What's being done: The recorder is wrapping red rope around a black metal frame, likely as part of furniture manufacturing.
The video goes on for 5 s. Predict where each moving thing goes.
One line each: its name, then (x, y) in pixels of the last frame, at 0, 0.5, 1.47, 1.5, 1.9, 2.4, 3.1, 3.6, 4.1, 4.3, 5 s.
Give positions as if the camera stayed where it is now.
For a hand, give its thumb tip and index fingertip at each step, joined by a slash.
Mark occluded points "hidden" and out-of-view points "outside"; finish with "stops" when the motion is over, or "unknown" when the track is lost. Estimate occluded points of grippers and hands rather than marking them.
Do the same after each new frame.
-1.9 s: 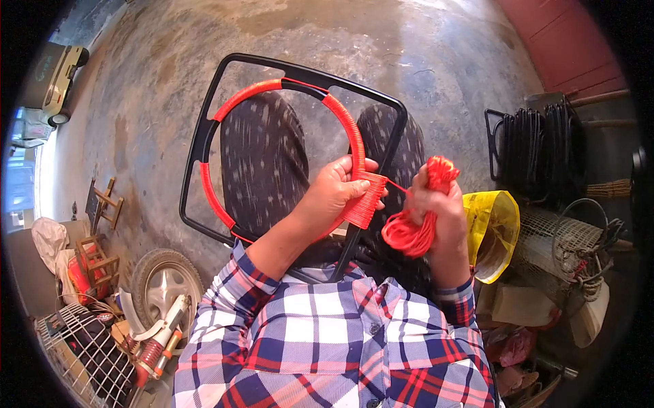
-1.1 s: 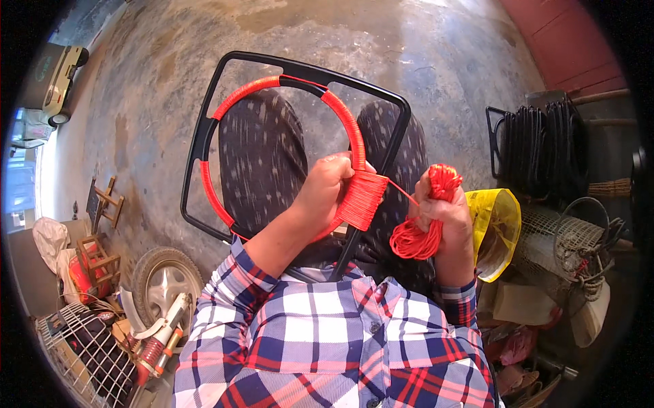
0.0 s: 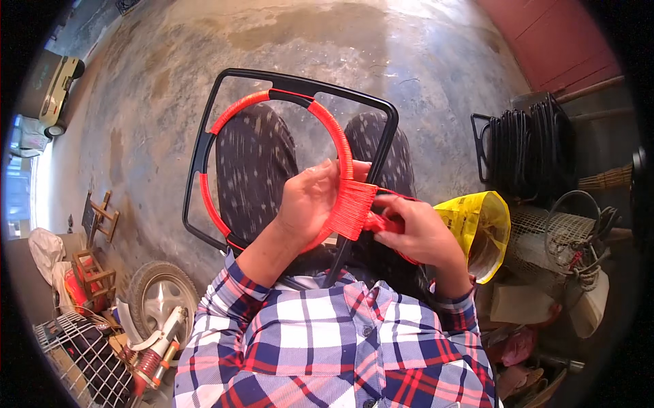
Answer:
bundle of red rope: (380, 223) (356, 190) (450, 213) (464, 207) (498, 201) (404, 200) (405, 201) (405, 202) (406, 201) (411, 202) (423, 192)
left hand: (324, 158)/(363, 163) (325, 169)/(329, 153) (324, 160)/(339, 156) (325, 159)/(341, 156) (324, 155)/(358, 154) (327, 174)/(348, 164) (333, 178)/(350, 169) (336, 180)/(351, 169) (336, 177)/(350, 168) (335, 178)/(352, 166) (338, 161)/(363, 169)
right hand: (382, 238)/(379, 201) (413, 162)/(431, 123) (453, 204)/(447, 199) (465, 198)/(458, 193) (510, 183)/(505, 177) (390, 198)/(391, 190) (390, 195)/(391, 188) (389, 194)/(392, 187) (391, 193)/(394, 187) (396, 191)/(398, 186) (420, 171)/(421, 158)

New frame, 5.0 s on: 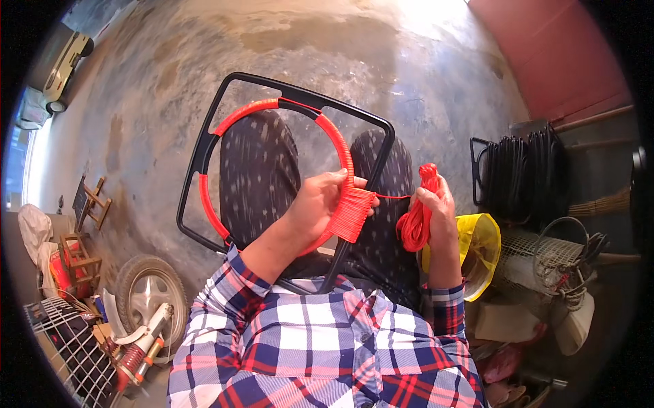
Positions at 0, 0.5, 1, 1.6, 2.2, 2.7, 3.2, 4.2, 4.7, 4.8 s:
black metal frame with rope-wrapped ring: (279, 178) (278, 179) (282, 180) (120, 137) (187, 177) (232, 188) (245, 171) (262, 174) (278, 165) (280, 164)
bundle of red rope: (420, 208) (385, 191) (397, 195) (431, 398) (409, 324) (253, 207) (258, 233) (271, 207) (280, 199) (287, 198)
left hand: (343, 173)/(366, 182) (346, 178)/(358, 181) (343, 189)/(352, 184) (55, 285)/(161, 151) (85, 265)/(204, 160) (136, 244)/(209, 173) (184, 215)/(199, 194) (200, 237)/(206, 195) (218, 243)/(235, 190) (221, 241)/(236, 186)
right hand: (418, 188)/(420, 176) (372, 165)/(375, 164) (396, 173)/(393, 166) outside (390, 376)/(362, 343) (226, 219)/(225, 209) (237, 249)/(231, 233) (242, 216)/(247, 206) (251, 216)/(260, 206) (257, 220)/(267, 208)

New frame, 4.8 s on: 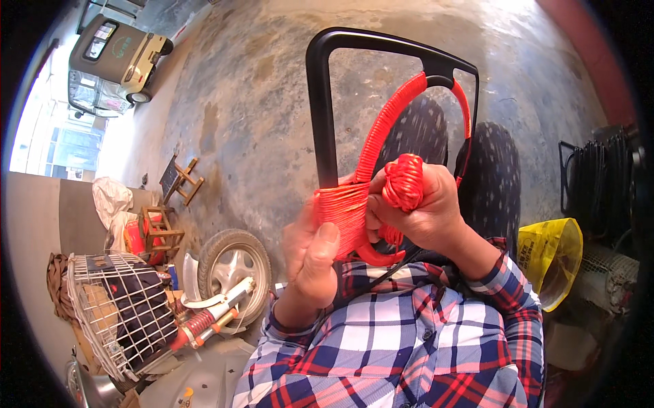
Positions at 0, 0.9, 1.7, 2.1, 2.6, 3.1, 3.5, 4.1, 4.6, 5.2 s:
black metal frame with rope-wrapped ring: (400, 157) (405, 165) (410, 163) (408, 165) (405, 166) (393, 169) (401, 169) (408, 169) stops
bundle of red rope: (401, 193) (411, 209) (415, 197) (405, 208) (417, 195) (416, 193) (385, 186) (387, 188) (382, 195) (405, 187)
left hand: (332, 227)/(351, 176) (341, 236)/(355, 179) (345, 231)/(357, 173) (349, 230)/(359, 174) (336, 220)/(354, 171) (322, 208)/(316, 158) (333, 214)/(325, 160) (334, 210)/(334, 160) (339, 206)/(346, 172) (347, 187)/(346, 176)
right hand: (368, 212)/(379, 201) (381, 213)/(393, 200) (376, 215)/(393, 202) (376, 210)/(395, 195) (383, 211)/(392, 196) (384, 203)/(392, 190) (367, 206)/(368, 184) (364, 209)/(370, 180) (368, 212)/(376, 185) (376, 209)/(377, 182)

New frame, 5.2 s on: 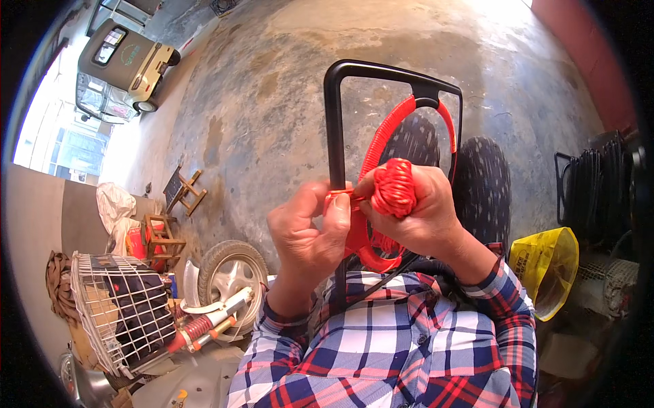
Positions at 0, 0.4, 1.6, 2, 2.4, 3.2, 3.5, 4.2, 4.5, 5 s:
bundle of red rope: (392, 197) (381, 243) (377, 234) (374, 242) (372, 237) (364, 241) (368, 242) stops
left hand: (340, 197)/(340, 187) (335, 191)/(345, 184) (337, 202)/(335, 194) (330, 198)/(330, 199) (332, 204)/(329, 202) (327, 197)/(326, 202) (330, 201)/(328, 202) (330, 200)/(329, 211) stops
right hand: (367, 217)/(367, 193) (363, 246)/(357, 198) (360, 249)/(357, 199) (363, 250)/(353, 201) (361, 247)/(351, 198) (357, 246)/(347, 195) (360, 250)/(350, 196) (365, 248)/(355, 199) (367, 251)/(353, 200) (361, 254)/(351, 201)

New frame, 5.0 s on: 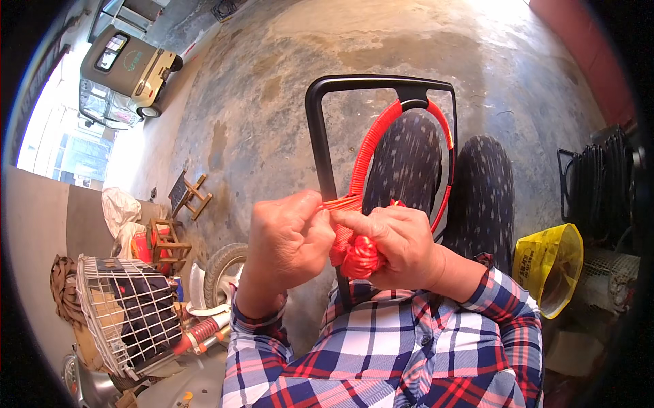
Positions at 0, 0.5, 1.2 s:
bundle of red rope: (363, 255) (360, 249) (392, 235)
right hand: (354, 265)/(341, 212) (354, 258)/(342, 211) (368, 254)/(371, 217)

